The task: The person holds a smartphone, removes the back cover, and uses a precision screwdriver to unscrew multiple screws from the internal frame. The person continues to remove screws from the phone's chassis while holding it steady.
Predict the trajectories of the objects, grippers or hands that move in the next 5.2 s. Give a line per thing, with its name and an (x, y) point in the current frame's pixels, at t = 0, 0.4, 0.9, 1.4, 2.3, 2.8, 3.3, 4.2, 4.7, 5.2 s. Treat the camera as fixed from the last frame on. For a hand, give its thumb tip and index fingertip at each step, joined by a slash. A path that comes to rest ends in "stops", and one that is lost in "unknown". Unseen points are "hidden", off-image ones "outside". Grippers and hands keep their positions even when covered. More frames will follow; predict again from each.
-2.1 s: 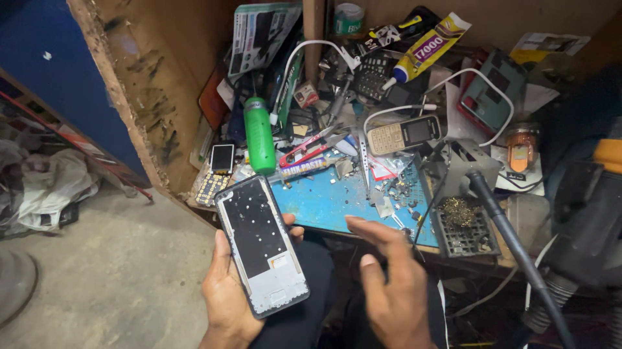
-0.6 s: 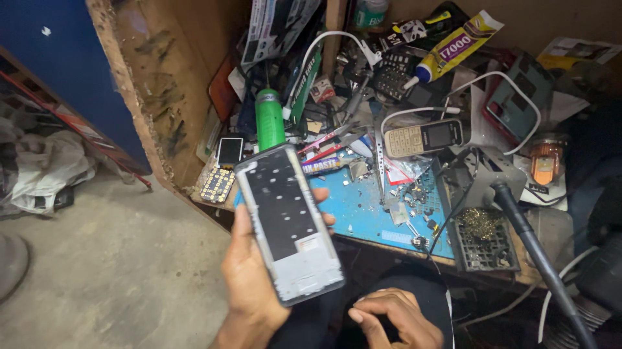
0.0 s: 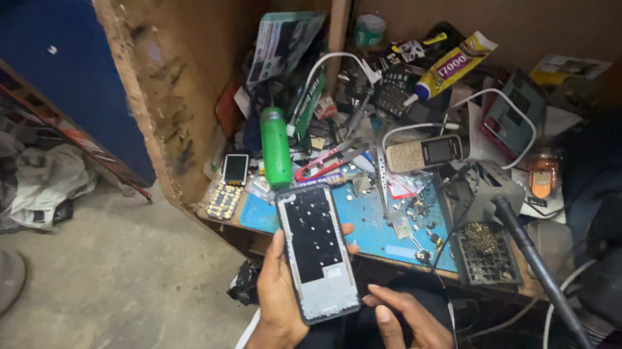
smartphone with exposed internal frame: (318, 253) (321, 251) (325, 253) (326, 251) (328, 249) (327, 248) (329, 251) (331, 254) (330, 256) (331, 264)
silver precision screwdriver: hidden hidden hidden (372, 87) (427, 144) (411, 165) (390, 193) (380, 196) (392, 187) (403, 182)
left hand: (277, 232)/(327, 216) (282, 230)/(333, 214) (286, 232)/(331, 212) (287, 233)/(331, 212) (291, 230)/(334, 212) (290, 231)/(331, 212) (291, 231)/(336, 214) (293, 232)/(341, 217) (294, 239)/(337, 221) (284, 246)/(291, 204)
right hand: (381, 304)/(377, 288) (404, 226)/(396, 204) (379, 141)/(378, 127) (362, 103)/(392, 77) (405, 144)/(403, 135) (392, 159)/(392, 159) (375, 202)/(383, 195) (371, 207)/(374, 200) (380, 196)/(389, 196) (375, 186)/(378, 173)

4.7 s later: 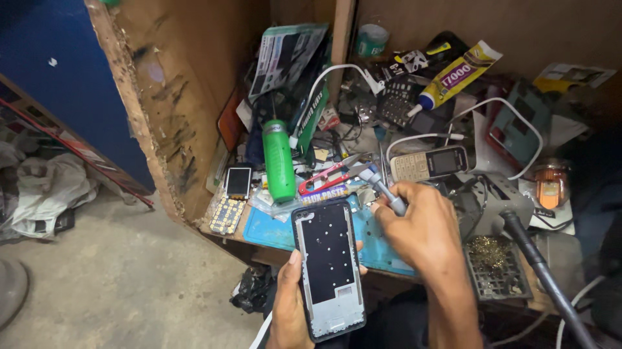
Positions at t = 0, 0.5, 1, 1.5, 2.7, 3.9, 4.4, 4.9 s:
smartphone with exposed internal frame: (328, 269) (330, 278) (346, 296) (343, 294) (330, 286) (328, 287) (330, 287) (349, 302)
silver precision screwdriver: (391, 198) (402, 194) (391, 273) (393, 277) (382, 292) (378, 296) (396, 288) (450, 271)
left hand: (292, 253)/(335, 233) (282, 261)/(289, 217) (350, 289)/(345, 281) (351, 289)/(342, 291) (318, 271)/(318, 272) (320, 271)/(318, 271) (318, 269)/(323, 258) (347, 295)/(312, 233)
right hand: (379, 207)/(388, 206) (374, 198)/(376, 185) (355, 284)/(359, 267) (354, 286)/(357, 273) (359, 295)/(361, 280) (352, 298)/(356, 281) (377, 288)/(380, 276) (432, 267)/(443, 257)

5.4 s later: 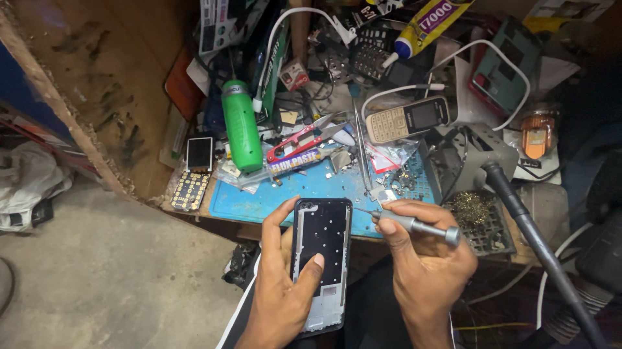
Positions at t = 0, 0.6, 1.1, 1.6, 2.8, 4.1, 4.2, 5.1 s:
silver precision screwdriver: (408, 224) (405, 223) (405, 214) (386, 204) (383, 193) (388, 199) (392, 202) (392, 204)
right hand: (385, 220)/(400, 208) (381, 220)/(393, 207) (378, 211)/(429, 193) (366, 199)/(380, 187) (358, 190)/(377, 172) (380, 201)/(382, 178) (372, 188)/(381, 180) (368, 193)/(385, 190)

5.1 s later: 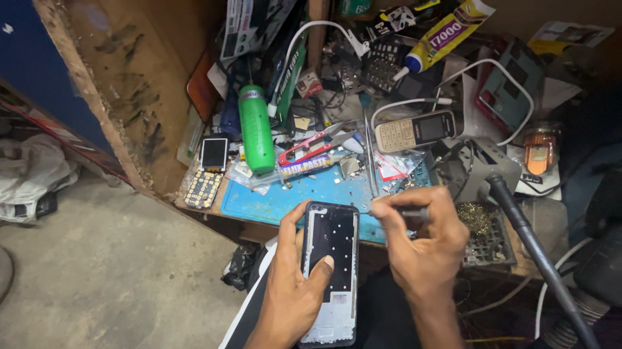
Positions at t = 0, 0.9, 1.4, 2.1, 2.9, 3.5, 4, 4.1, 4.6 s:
silver precision screwdriver: (402, 212) (399, 215) (399, 214) (396, 207) (392, 206) (321, 236) (345, 216) (404, 198) (401, 205)
right hand: (380, 201)/(396, 199) (385, 201)/(396, 196) (373, 203)/(395, 202) (372, 194)/(386, 194) (377, 199)/(401, 167) (345, 229)/(325, 207) (338, 222)/(339, 204) (385, 202)/(390, 191) (386, 207)/(394, 195)

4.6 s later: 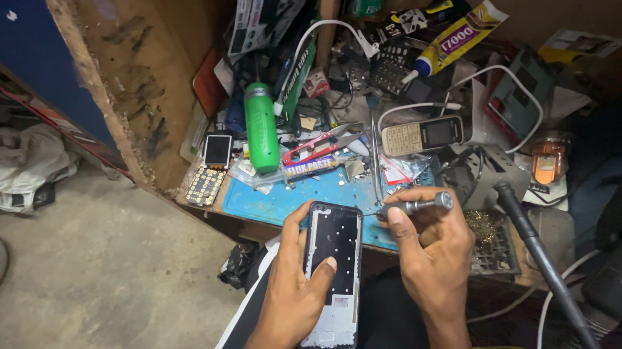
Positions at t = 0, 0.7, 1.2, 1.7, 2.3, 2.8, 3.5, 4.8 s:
silver precision screwdriver: (408, 207) (406, 208) (404, 202) (401, 202) (400, 208) (405, 209) (406, 208) (396, 209)
right hand: (392, 209)/(400, 198) (389, 210)/(397, 197) (384, 207)/(434, 165) (377, 197)/(404, 190) (390, 213)/(403, 198) (386, 195)/(411, 202) (389, 199)/(403, 200) (378, 203)/(392, 204)

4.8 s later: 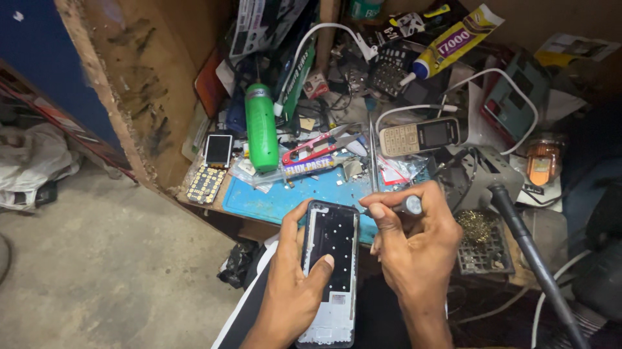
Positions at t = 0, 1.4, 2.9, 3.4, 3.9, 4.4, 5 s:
smartphone with exposed internal frame: (328, 273) (327, 273) (319, 263) stops
silver precision screwdriver: (392, 207) (396, 217) (378, 177) (381, 180) (380, 176) (365, 159) (369, 161)
left hand: (330, 262)/(311, 204) (328, 260)/(309, 202) (316, 257)/(298, 197) (318, 255)/(302, 199) stops
right hand: (374, 202)/(388, 203) (367, 212)/(380, 203) (363, 177)/(371, 162) (369, 183)/(384, 172) (367, 169)/(371, 161) (362, 162)/(360, 143) (365, 167)/(367, 153)

